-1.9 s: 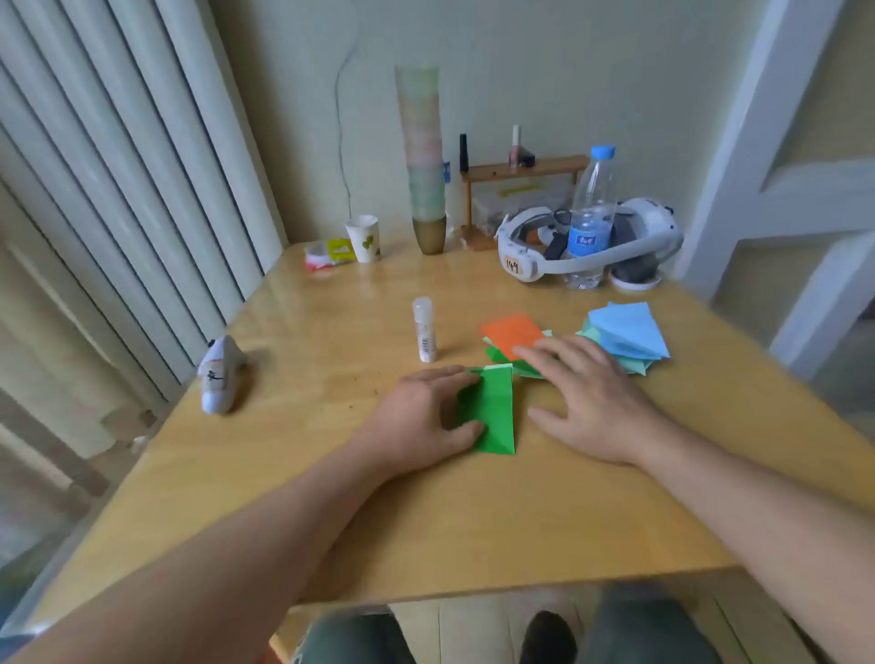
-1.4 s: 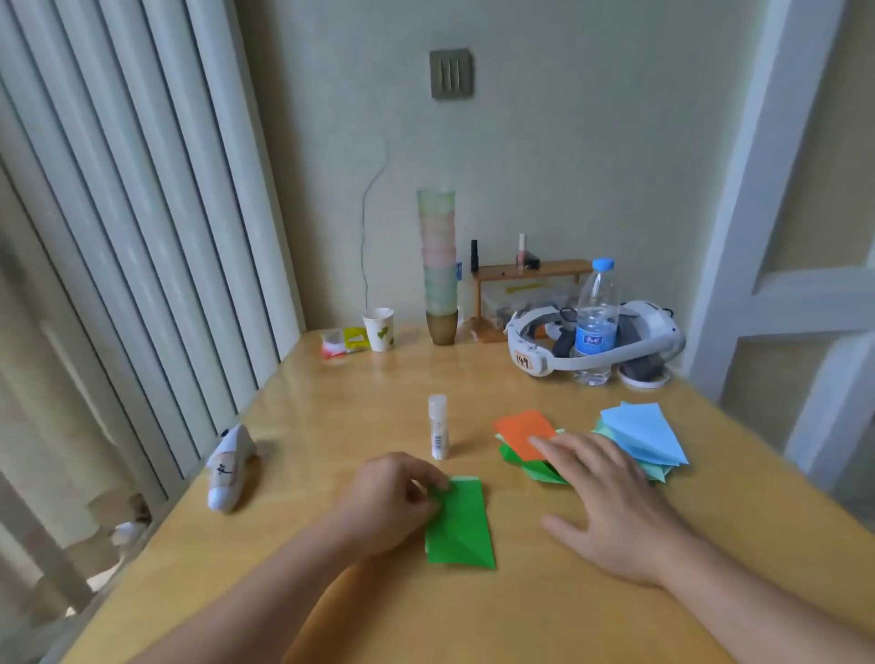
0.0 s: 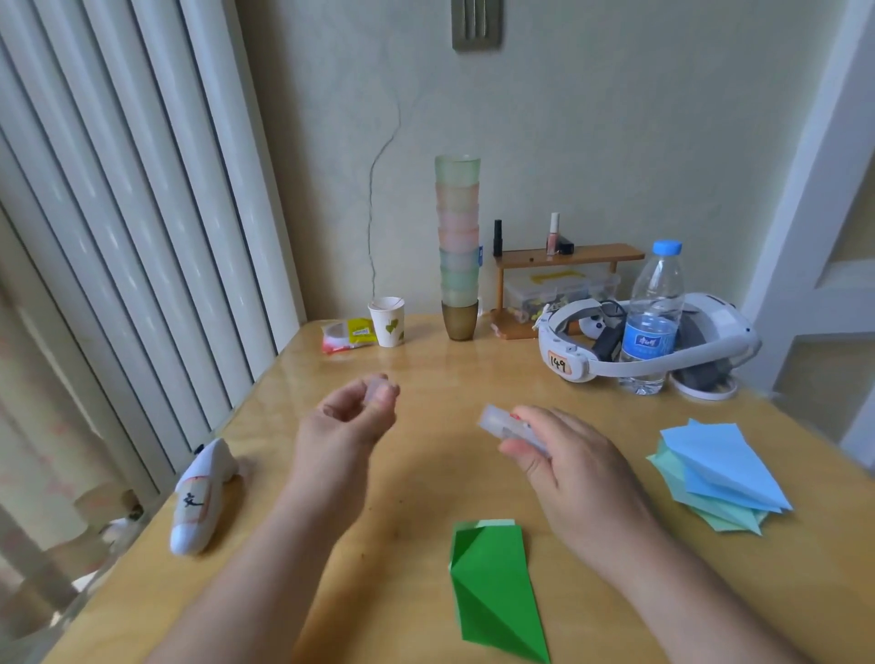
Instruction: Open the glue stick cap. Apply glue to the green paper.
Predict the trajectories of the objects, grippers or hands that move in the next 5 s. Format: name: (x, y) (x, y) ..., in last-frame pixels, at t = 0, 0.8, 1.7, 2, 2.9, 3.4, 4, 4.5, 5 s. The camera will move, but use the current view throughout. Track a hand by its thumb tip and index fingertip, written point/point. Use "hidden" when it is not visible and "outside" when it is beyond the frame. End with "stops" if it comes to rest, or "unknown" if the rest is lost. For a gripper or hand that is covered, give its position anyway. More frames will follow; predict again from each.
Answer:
white glue stick: (514, 430) (484, 432) (448, 409) (465, 417) (456, 409) (471, 414) (461, 411) (534, 391) (548, 418)
bright green creased paper: (496, 586) (496, 586) (496, 586) (496, 586) (496, 586) (496, 586) (496, 586) (496, 586) (489, 503)
left hand: (399, 388)/(390, 383) (476, 400)/(486, 394) (431, 393)/(445, 384) (449, 398)/(460, 396) (442, 404)/(446, 396) (459, 408)/(466, 389) (444, 401)/(461, 384) (491, 473)/(480, 454) (462, 480)/(465, 477)
right hand: (507, 431)/(511, 415) (492, 420)/(484, 418) (461, 452)/(488, 431) (488, 437)/(500, 417) (481, 433)/(471, 422) (510, 413)/(451, 416) (503, 413)/(463, 415) (557, 391)/(550, 388) (572, 383)/(547, 398)

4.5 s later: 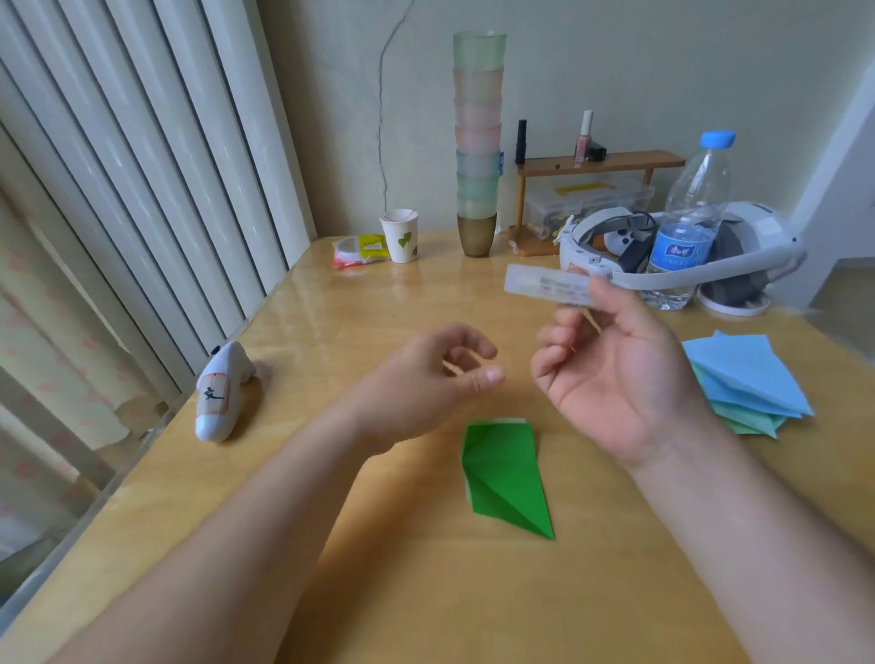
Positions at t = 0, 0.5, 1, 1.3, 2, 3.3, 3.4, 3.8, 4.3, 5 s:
white glue stick: (554, 286) (566, 317) (530, 350) (495, 392) (505, 359) (496, 392) (477, 385) (456, 389) (440, 401) (419, 402)
bright green creased paper: (505, 475) (500, 403) (410, 343) (393, 373) (461, 497) (456, 489) stops
pale green creased paper: (503, 420) (503, 420) (503, 420) (503, 420) (507, 436) (463, 402) hidden hidden hidden hidden
left hand: (503, 370)/(494, 354) (473, 382)/(477, 380) (384, 341)/(370, 340) (382, 383)/(371, 377) (458, 538)/(431, 521) (426, 450)/(417, 424) (426, 460)/(393, 426) (432, 481)/(393, 431) (432, 481)/(383, 430) (425, 477)/(387, 419)
right hand: (580, 282)/(571, 282) (596, 279)/(568, 294) (533, 302)/(511, 341) (487, 349)/(471, 389) (520, 324)/(496, 351) (495, 343)/(473, 380) (484, 348)/(462, 379) (437, 381)/(442, 384) (420, 394)/(424, 402) (396, 416)/(420, 416)

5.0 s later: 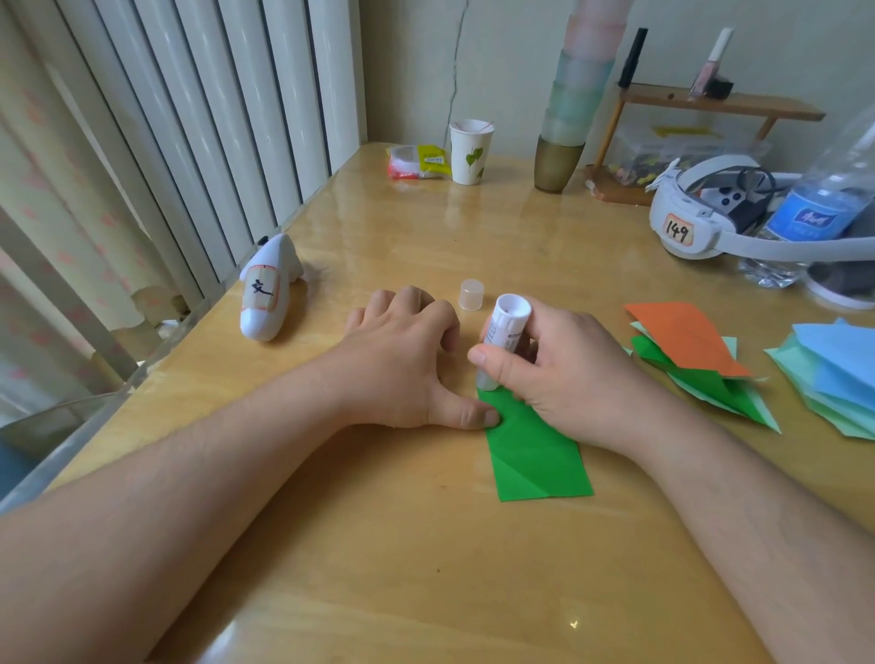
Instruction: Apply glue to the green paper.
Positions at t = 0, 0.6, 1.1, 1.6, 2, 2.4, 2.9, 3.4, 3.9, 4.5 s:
white glue stick: (502, 338) (530, 343) (509, 345) (520, 358) (550, 362) (549, 320) (508, 340) (550, 346) (557, 318) (559, 340)
right hand: (475, 350)/(498, 355) (510, 357)/(505, 344) (488, 362)/(489, 347) (501, 375)/(492, 354) (539, 387)/(514, 361) (521, 312)/(526, 316) (468, 331)/(497, 344) (513, 347)/(544, 353) (526, 298)/(545, 324) (523, 336)/(550, 346)

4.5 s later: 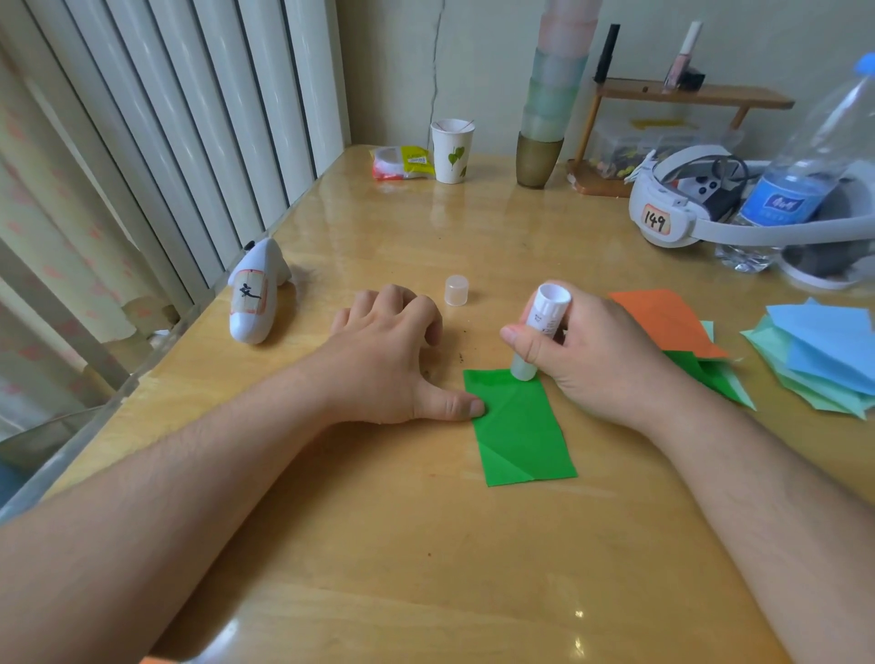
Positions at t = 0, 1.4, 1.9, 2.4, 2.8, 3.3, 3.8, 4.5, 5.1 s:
white glue stick: (540, 330) (528, 319) (498, 345) (548, 340) (551, 338) (496, 348) (552, 351) (513, 348) (561, 351)
left hand: (482, 410)/(437, 346) (486, 417)/(436, 351) (492, 417)/(436, 351) (488, 424)/(454, 349) (484, 417)/(461, 375) (487, 425)/(458, 370) (487, 427)/(458, 378) (486, 427)/(455, 373) (487, 426)/(462, 356)
right hand: (505, 328)/(532, 337) (493, 301)/(521, 325) (462, 346)/(496, 351) (509, 337)/(547, 348) (515, 320)/(549, 343) (458, 344)/(488, 356) (514, 350)/(544, 357) (475, 341)/(508, 352) (527, 347)/(556, 356)

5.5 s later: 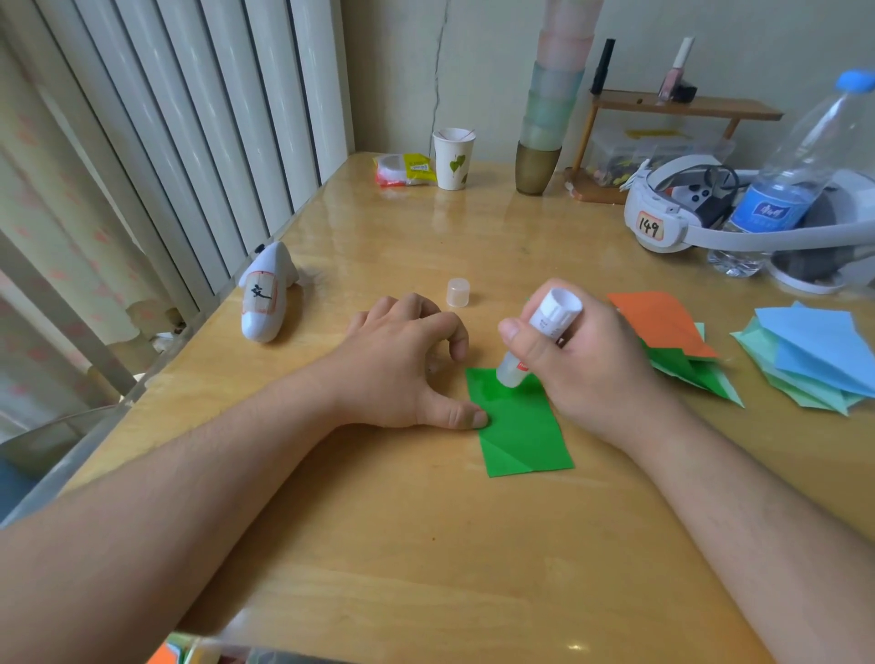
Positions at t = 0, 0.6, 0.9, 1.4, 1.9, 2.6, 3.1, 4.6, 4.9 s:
white glue stick: (539, 337) (515, 359) (555, 356) (507, 361) (552, 365) (532, 356) (568, 357) (591, 334) (511, 369)
left hand: (483, 423)/(462, 363) (480, 381)/(450, 343) (476, 380)/(450, 340) (475, 380)/(450, 342) (477, 381)/(449, 344) (476, 380)/(449, 342) (476, 381)/(449, 343) (480, 392)/(453, 346) (478, 393)/(452, 348)
right hand: (508, 320)/(533, 338) (480, 359)/(515, 362) (520, 354)/(552, 363) (467, 359)/(501, 366) (515, 370)/(543, 368) (493, 351)/(521, 359) (536, 352)/(569, 360) (559, 313)/(579, 335) (474, 372)/(500, 375)

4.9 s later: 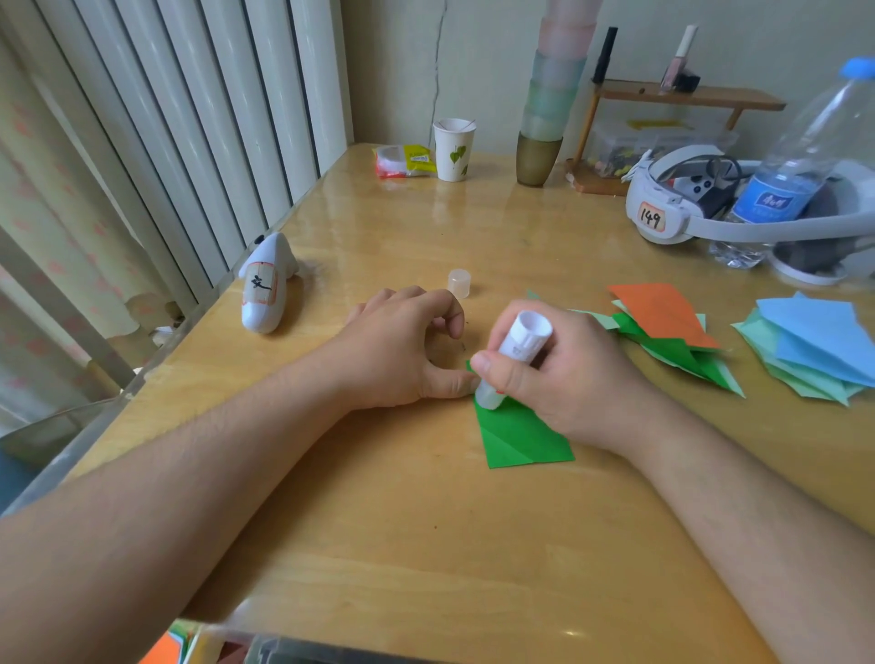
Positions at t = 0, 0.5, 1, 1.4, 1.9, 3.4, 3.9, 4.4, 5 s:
white glue stick: (513, 359) (537, 369) (572, 355) (522, 367) (561, 373) (545, 348) (510, 379) (519, 377) (523, 380)
left hand: (479, 383)/(453, 339) (480, 381)/(454, 336) (480, 382)/(456, 338) (481, 384)/(456, 338) (482, 392)/(457, 340) (483, 393)/(458, 341) (481, 393)/(457, 339) (479, 390)/(460, 340) (486, 407)/(463, 345)
right hand: (475, 362)/(502, 365) (501, 376)/(525, 368) (530, 355)/(565, 357) (485, 372)/(508, 369) (528, 384)/(545, 376) (507, 344)/(533, 347) (469, 384)/(505, 384) (483, 380)/(510, 378) (485, 391)/(515, 384)

